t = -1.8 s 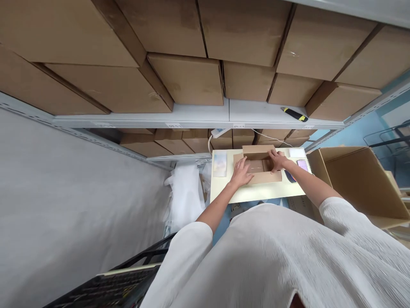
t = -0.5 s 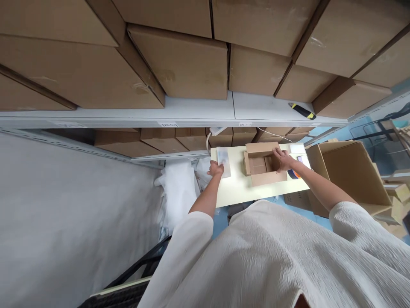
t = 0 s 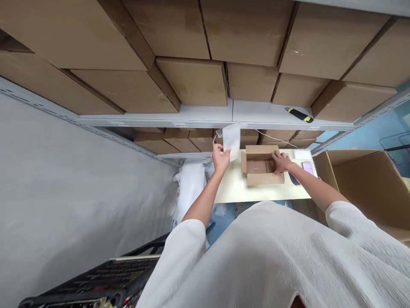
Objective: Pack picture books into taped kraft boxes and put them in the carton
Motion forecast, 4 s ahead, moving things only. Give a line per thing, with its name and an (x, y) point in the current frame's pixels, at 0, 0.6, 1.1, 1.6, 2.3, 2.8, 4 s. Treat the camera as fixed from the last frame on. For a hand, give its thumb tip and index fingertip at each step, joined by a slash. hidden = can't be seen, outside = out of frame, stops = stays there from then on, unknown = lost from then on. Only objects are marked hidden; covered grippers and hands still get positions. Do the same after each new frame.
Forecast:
small pastel picture book: (231, 142) (266, 165) (266, 169) (266, 169) hidden hidden hidden
left hand: (228, 150)/(223, 148) (257, 158)/(258, 156) (244, 159)/(243, 152) (258, 178)/(253, 159) (253, 166)/(250, 155) (252, 167)/(252, 154) (258, 169)/(258, 161)
right hand: (271, 175)/(270, 152) (276, 173)/(278, 151) (283, 160)/(287, 146) (283, 156)/(281, 151) (280, 156)/(281, 146) (276, 161)/(274, 154) (295, 176)/(296, 175)

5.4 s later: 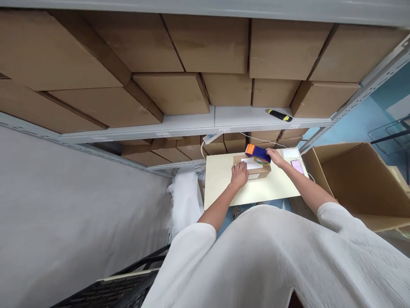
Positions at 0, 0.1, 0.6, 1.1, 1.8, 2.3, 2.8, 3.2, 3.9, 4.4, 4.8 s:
orange and blue tape dispenser: (258, 154) (256, 155) (260, 157) (264, 158) (259, 159) (252, 161) (250, 164) (249, 163) (250, 158) (246, 158) (243, 159)
left hand: (247, 171)/(248, 163) (247, 172)/(248, 163) (241, 164)/(244, 158) (252, 155)/(250, 154) (248, 159)/(241, 154) (241, 161)/(233, 158) (233, 165)/(224, 161) (233, 164)/(225, 161) (232, 160)/(224, 157) (230, 162)/(222, 159) (229, 165)/(221, 162)
right hand: (266, 152)/(268, 155) (263, 151)/(265, 156) (266, 149)/(270, 157) (271, 152)/(272, 157) (262, 149)/(270, 158) (253, 153)/(263, 161) (251, 164)/(257, 160) (258, 169)/(256, 161) (259, 164)/(259, 157) (257, 164)/(255, 157) (255, 165)/(253, 158)

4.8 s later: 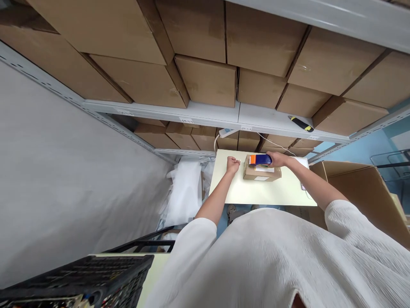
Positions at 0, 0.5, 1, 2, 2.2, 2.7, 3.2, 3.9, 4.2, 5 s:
orange and blue tape dispenser: (260, 160) (258, 160) (258, 160) (259, 161) (275, 161) (294, 168) (296, 168) (283, 169) (283, 169) (294, 175)
left hand: (241, 163)/(234, 159) (241, 165)/(235, 161) (245, 166)/(240, 164) (250, 172)/(248, 159) (249, 172)/(247, 158) (248, 172)/(249, 158) (248, 171)/(252, 157) stops
right hand: (267, 167)/(266, 160) (267, 167)/(265, 160) (269, 167)/(265, 160) (270, 168)/(267, 160) (284, 168)/(282, 161) (302, 174)/(299, 169) (303, 176)/(301, 169) (292, 174)/(287, 168) (287, 176)/(284, 168) (294, 172)/(295, 178)

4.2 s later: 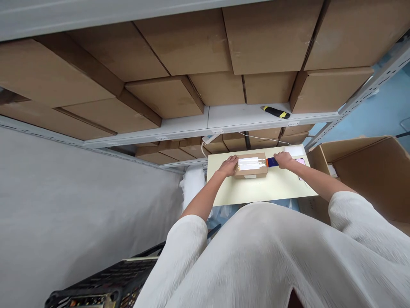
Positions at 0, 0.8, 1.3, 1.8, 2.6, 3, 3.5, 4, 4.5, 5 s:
orange and blue tape dispenser: (273, 163) (284, 168) (254, 123) (239, 115) stops
left hand: (235, 173)/(239, 158) (235, 172)/(240, 158) (235, 173)/(241, 160) (235, 173)/(241, 161) (246, 173)/(252, 163) (273, 167)/(278, 162) (283, 167)/(286, 163) (282, 168)/(284, 165) (286, 157)/(286, 156) (293, 152)/(295, 154)
right hand: (279, 169)/(274, 161) (283, 164)/(287, 170) (260, 131)/(261, 124) (244, 118)/(244, 111) (299, 162)/(296, 161) (304, 161)/(301, 161) (295, 156)/(292, 156) (286, 154)/(288, 153) (293, 151)/(292, 152) (298, 151)/(298, 152)

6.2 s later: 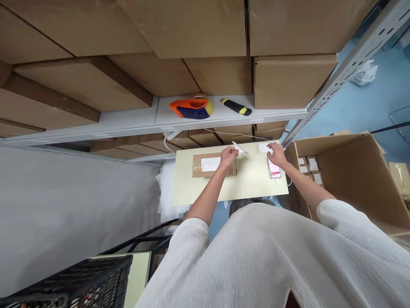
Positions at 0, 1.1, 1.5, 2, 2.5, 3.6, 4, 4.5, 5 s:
small kraft box: (214, 165) (214, 165) (214, 165) (214, 165) (214, 165) (214, 167) (220, 167) (261, 179) (326, 201)
white adhesive label: (240, 149) (209, 161) (211, 165) (213, 166) (212, 166) (217, 165) (222, 167) (265, 181) (327, 202)
left hand: (239, 149)/(236, 152) (199, 165)/(199, 160) (202, 168)/(204, 163) (202, 169)/(204, 164) (209, 175)/(211, 163) (212, 181)/(214, 155) (214, 181)/(218, 157) (250, 190)/(264, 170) (303, 202)/(332, 190)
right hand: (268, 153)/(266, 148) (218, 163)/(221, 157) (222, 164)/(223, 158) (223, 165)/(223, 158) (212, 176)/(216, 162) (222, 177)/(228, 163) (230, 181)/(234, 165) (266, 197)/(276, 171) (316, 216)/(345, 198)

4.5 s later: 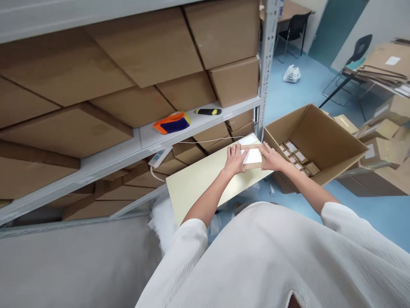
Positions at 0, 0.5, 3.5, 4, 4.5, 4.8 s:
small kraft box: (249, 157) (299, 148) (268, 151) stops
white adhesive label: (252, 156) (300, 147) (268, 151) stops
left hand: (245, 170)/(248, 148) (287, 159)/(299, 138) (271, 159)/(269, 157) (272, 157)/(271, 155) (281, 149)/(281, 149) (284, 148)/(285, 147)
right hand: (260, 170)/(257, 145) (301, 164)/(310, 139) (273, 152)/(275, 152) unknown

